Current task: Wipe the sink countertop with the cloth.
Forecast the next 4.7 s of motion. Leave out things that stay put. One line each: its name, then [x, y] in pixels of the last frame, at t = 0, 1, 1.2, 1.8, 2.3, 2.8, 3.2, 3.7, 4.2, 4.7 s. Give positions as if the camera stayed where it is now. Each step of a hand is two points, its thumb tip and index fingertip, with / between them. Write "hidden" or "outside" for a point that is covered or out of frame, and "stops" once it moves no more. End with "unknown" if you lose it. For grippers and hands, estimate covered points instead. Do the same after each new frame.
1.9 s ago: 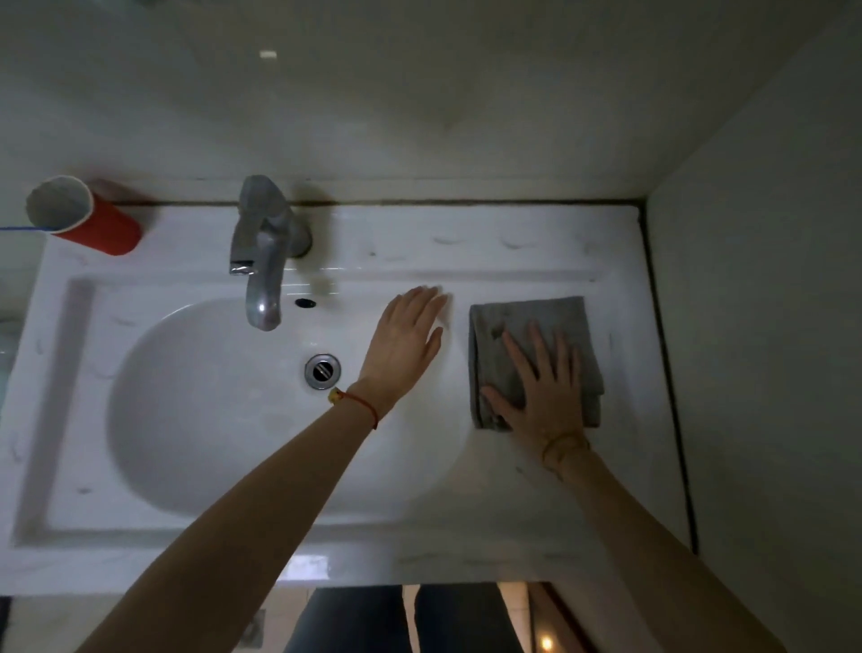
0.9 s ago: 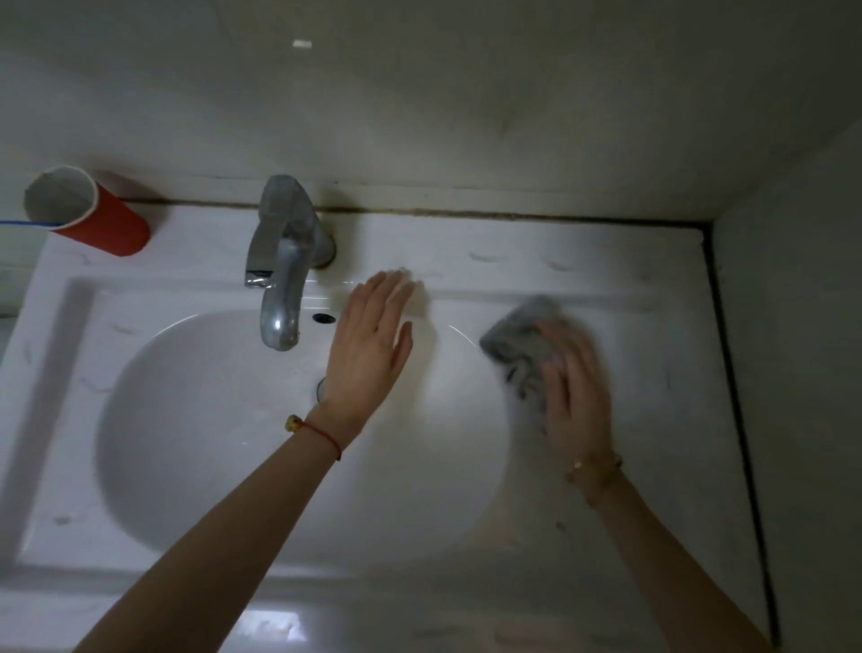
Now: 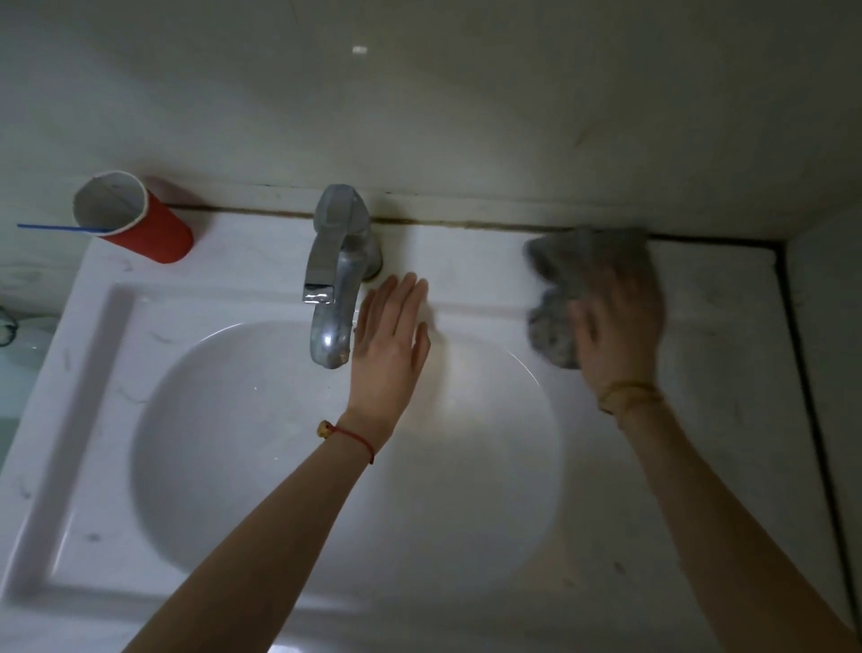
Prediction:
gray cleaning cloth: [589, 289] [660, 293] [588, 295] [686, 290] [610, 294] [719, 336] [731, 351] [644, 440] [627, 454] [653, 429]
left hand: [416, 323]/[414, 282] [488, 313]/[483, 272] stops
right hand: [573, 296]/[588, 271] [645, 288]/[660, 276] [572, 316]/[568, 281] [676, 290]/[689, 279] [584, 306]/[588, 275] [685, 351]/[722, 317] [706, 371]/[723, 328] [627, 460]/[625, 422] [609, 460]/[610, 413] [637, 429]/[652, 386]

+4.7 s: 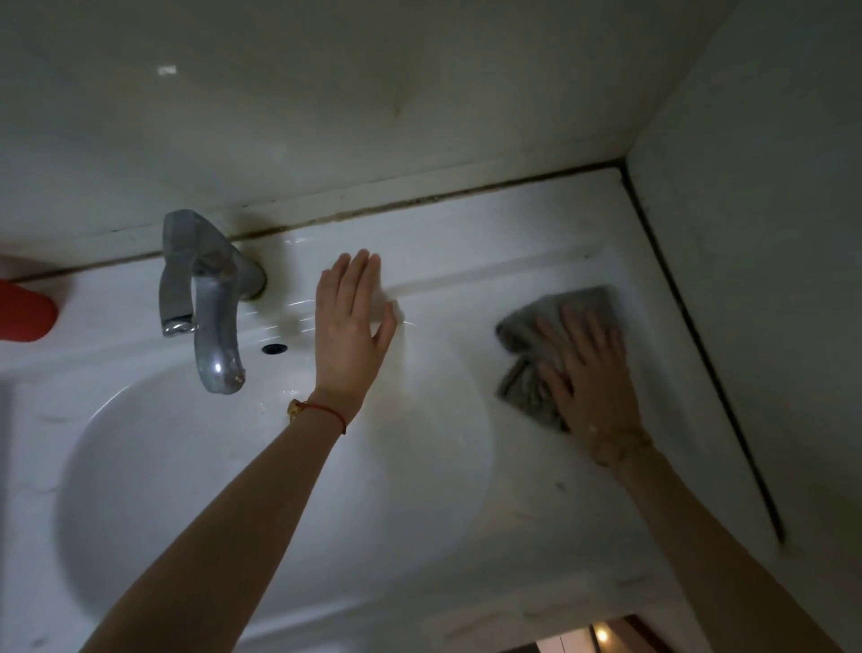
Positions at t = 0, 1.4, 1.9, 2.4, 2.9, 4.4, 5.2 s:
gray cleaning cloth: [558, 353] [551, 352] [548, 346] [571, 346] [558, 324] [553, 318] [672, 413]
left hand: [384, 297]/[367, 257] [384, 298]/[367, 257] [386, 299]/[368, 257] [385, 301]/[368, 258] [384, 299]/[367, 257] [387, 302]/[368, 259] [540, 385]/[545, 339]
right hand: [544, 357]/[548, 315] [539, 355]/[535, 315] [537, 346]/[536, 307] [559, 346]/[563, 306] [545, 321]/[555, 286] [539, 317]/[553, 284] [653, 426]/[666, 376]

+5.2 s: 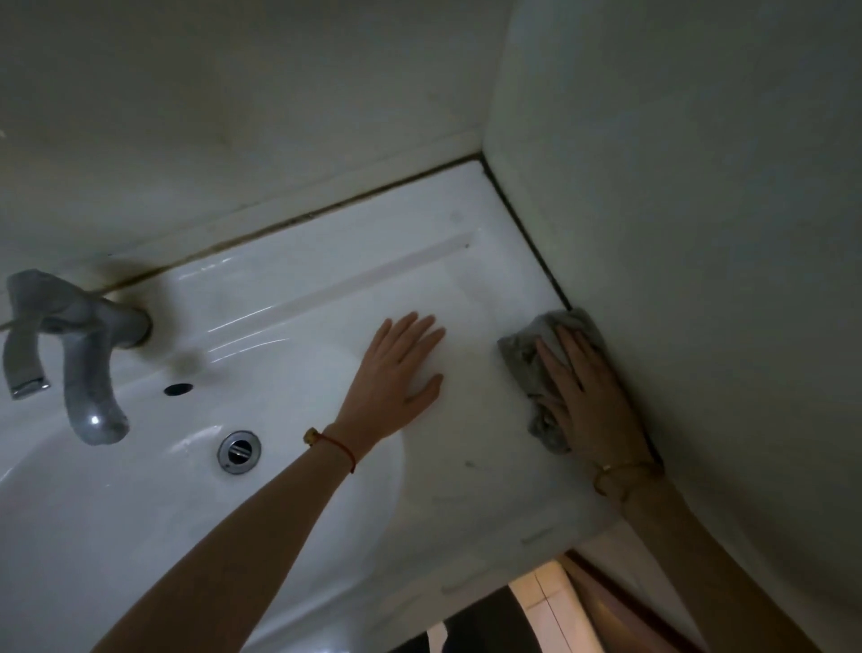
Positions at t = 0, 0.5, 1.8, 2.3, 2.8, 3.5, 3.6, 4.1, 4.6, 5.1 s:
gray cleaning cloth: [556, 373] [587, 429] [531, 500] [468, 515] [458, 553] [548, 502] [518, 517] [461, 541] [420, 566] [406, 587]
left hand: [438, 371]/[437, 328] [438, 374]/[436, 331] [436, 376]/[434, 332] [438, 376]/[435, 331] [436, 374]/[435, 331] [436, 374]/[434, 332] [437, 374]/[435, 332] [437, 375]/[435, 331] [437, 375]/[435, 333] [430, 437]/[445, 395]
right hand: [542, 388]/[546, 341] [570, 438]/[580, 392] [516, 496]/[526, 456] [450, 523]/[460, 479] [436, 565]/[446, 518] [549, 494]/[564, 467] [507, 515]/[521, 487] [451, 547]/[453, 503] [406, 580]/[403, 537] [392, 602]/[391, 558]

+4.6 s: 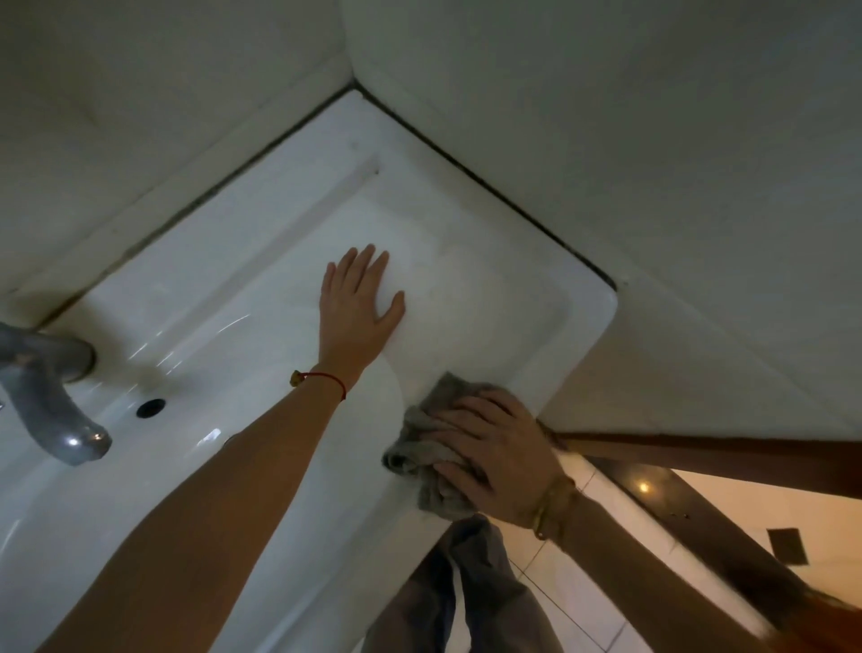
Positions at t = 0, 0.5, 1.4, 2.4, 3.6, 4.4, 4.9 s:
gray cleaning cloth: [444, 444] [439, 467] [407, 496] [435, 459] [408, 502] [468, 428] [472, 417]
left hand: [396, 291]/[379, 256] [411, 341]/[409, 300] [396, 377]/[402, 336] [394, 381]/[402, 338] [395, 379]/[400, 336] [397, 381]/[402, 338] [344, 448]/[351, 405]
right hand: [436, 458]/[420, 431] [431, 481]/[417, 452] [387, 500]/[402, 474] [420, 456]/[430, 434] [407, 510]/[401, 481] [457, 423]/[458, 405] [460, 409]/[474, 398]

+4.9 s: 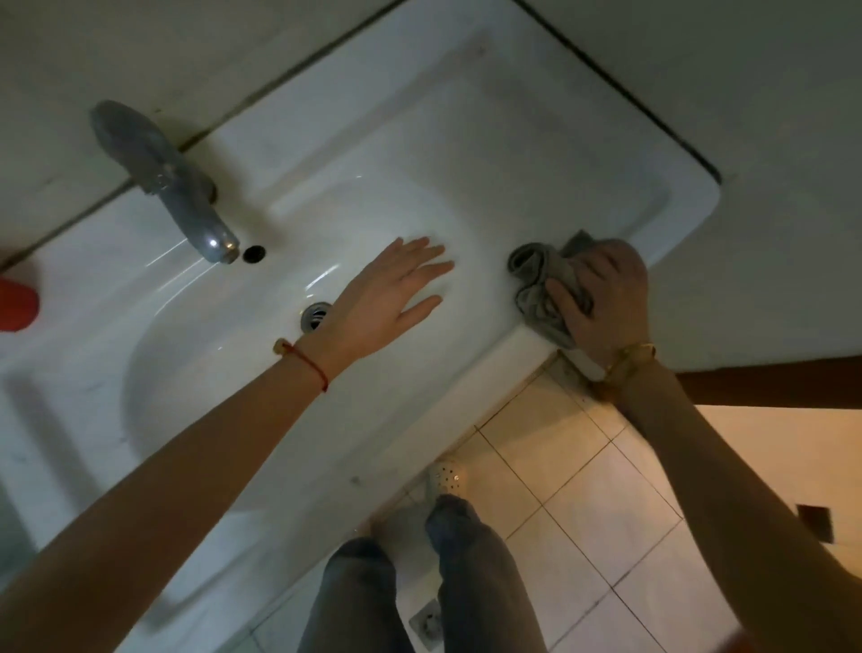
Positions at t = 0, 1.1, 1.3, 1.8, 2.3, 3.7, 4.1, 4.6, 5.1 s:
gray cleaning cloth: [559, 288] [263, 544] [176, 616] [168, 620] [183, 610] [109, 452] [96, 448] [101, 445] outside
left hand: [438, 296]/[445, 263] [117, 592]/[153, 532] [112, 590]/[150, 529] [118, 585]/[148, 528] [121, 583]/[146, 528] [70, 554]/[10, 551] [78, 550]/[16, 546] [78, 551]/[15, 547] [78, 547]/[21, 543]
right hand: [552, 273]/[561, 274] [241, 537]/[261, 508] [154, 638]/[178, 588] [148, 639]/[180, 585] [159, 631]/[190, 578] [107, 472]/[103, 440] [101, 464]/[99, 431] [98, 456]/[101, 424] outside

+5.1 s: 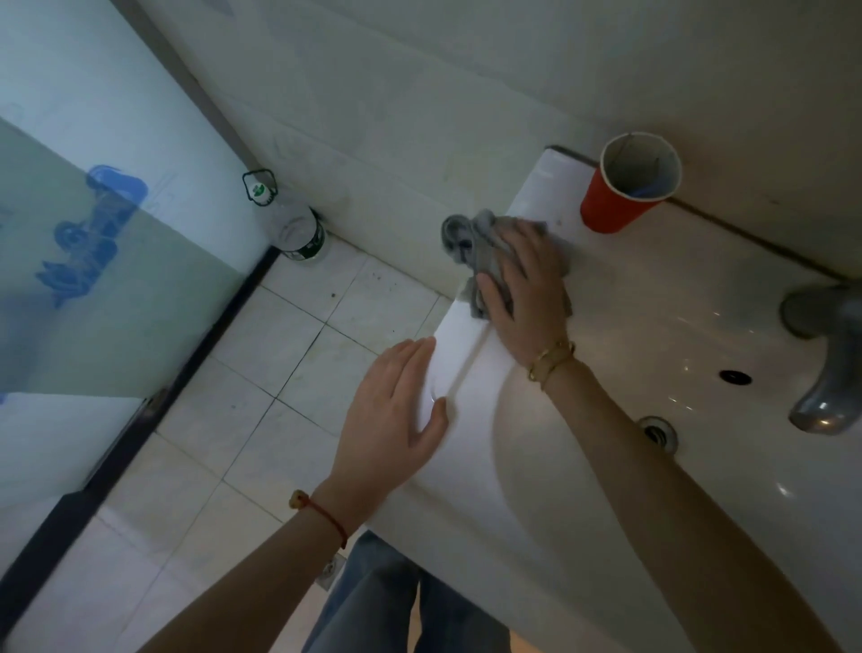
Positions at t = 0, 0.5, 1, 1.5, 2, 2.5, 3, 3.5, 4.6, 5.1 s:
gray cleaning cloth: [498, 260] [469, 290] [507, 245] [467, 287] [441, 332] [510, 298] [537, 285] [527, 314] [577, 624] [580, 626]
left hand: [442, 395]/[426, 341] [442, 396]/[426, 342] [441, 395]/[424, 342] [442, 394]/[423, 343] [416, 445]/[392, 394] [416, 446]/[392, 396] [415, 448]/[392, 398] [415, 448]/[393, 397] [413, 457]/[390, 404] [412, 459]/[389, 404]
right hand: [486, 271]/[492, 236] [473, 298]/[471, 263] [509, 246]/[513, 211] [464, 300]/[464, 261] [443, 330]/[441, 301] [514, 303]/[528, 266] [527, 300]/[546, 281] [513, 317]/[530, 303] [553, 610]/[582, 603] [569, 618]/[595, 615]

